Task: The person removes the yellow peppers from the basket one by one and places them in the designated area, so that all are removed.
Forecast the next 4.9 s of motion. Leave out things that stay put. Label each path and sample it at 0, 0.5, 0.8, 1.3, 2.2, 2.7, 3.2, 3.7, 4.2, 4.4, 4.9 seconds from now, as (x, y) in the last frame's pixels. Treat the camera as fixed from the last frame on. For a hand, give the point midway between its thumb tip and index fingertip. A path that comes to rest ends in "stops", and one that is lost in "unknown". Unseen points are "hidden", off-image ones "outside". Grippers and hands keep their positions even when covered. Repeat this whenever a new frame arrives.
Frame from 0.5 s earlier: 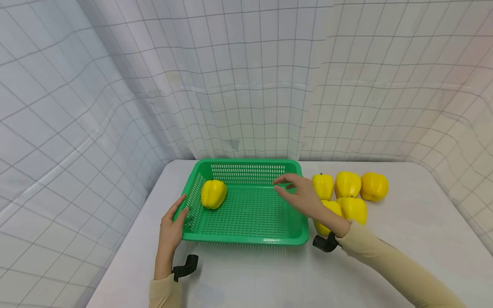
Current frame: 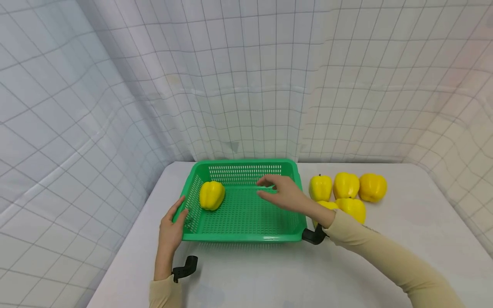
yellow bell pepper: (212, 196) (212, 196) (212, 196) (212, 196) (211, 197) (212, 202) (220, 205) (224, 204) (223, 200) (224, 197) (234, 185)
right hand: (249, 189) (238, 186) (224, 185) (209, 186) (202, 188) (202, 195) (208, 199) (213, 198) (213, 194) (214, 190) (226, 178)

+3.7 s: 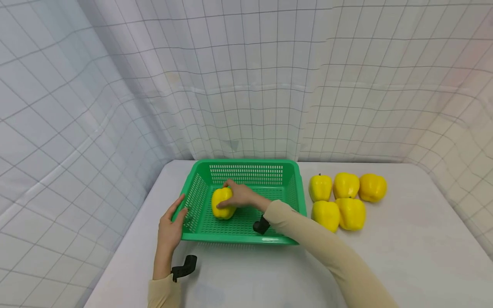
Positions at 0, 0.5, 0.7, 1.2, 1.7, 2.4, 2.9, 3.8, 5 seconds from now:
yellow bell pepper: (223, 203) (222, 199) (224, 196) (234, 184) (252, 177) (289, 179) (317, 183) (369, 193) (380, 211)
right hand: (213, 196) (213, 193) (214, 189) (226, 177) (245, 168) (283, 168) (312, 171) (365, 181) (379, 202)

